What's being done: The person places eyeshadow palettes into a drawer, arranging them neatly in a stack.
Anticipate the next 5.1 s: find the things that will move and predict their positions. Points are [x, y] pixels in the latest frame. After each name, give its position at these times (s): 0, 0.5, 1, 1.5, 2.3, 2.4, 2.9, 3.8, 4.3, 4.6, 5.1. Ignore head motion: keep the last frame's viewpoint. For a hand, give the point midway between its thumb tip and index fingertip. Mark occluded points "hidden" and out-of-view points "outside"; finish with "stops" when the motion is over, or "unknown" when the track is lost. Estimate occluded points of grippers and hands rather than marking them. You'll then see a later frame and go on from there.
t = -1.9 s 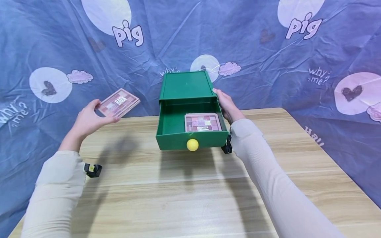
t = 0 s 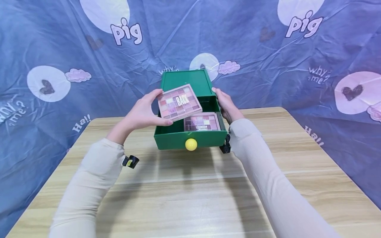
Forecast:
pink eyeshadow palette: [179, 104] [190, 110] [196, 116] [201, 119] [202, 120] [202, 120] [202, 119] [202, 119] [202, 119] [202, 119] [201, 115]
left hand: [171, 106] [181, 109] [189, 113] [195, 116] [196, 116] [195, 115] [185, 105] [195, 161] [204, 156] [204, 151] [204, 144]

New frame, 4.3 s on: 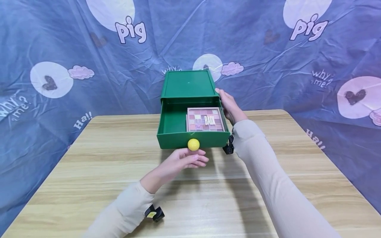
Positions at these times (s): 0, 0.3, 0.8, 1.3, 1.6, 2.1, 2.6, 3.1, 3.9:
pink eyeshadow palette: [205, 120] [205, 120] [204, 116] [203, 111] [202, 108] [202, 103] [202, 99] hidden hidden
green drawer with yellow knob: [193, 129] [192, 129] [192, 125] [192, 120] [192, 117] [191, 113] [191, 110] [190, 108] [190, 106]
left hand: [206, 157] [207, 151] [206, 145] [206, 136] [205, 131] [204, 121] [203, 115] [202, 112] [201, 110]

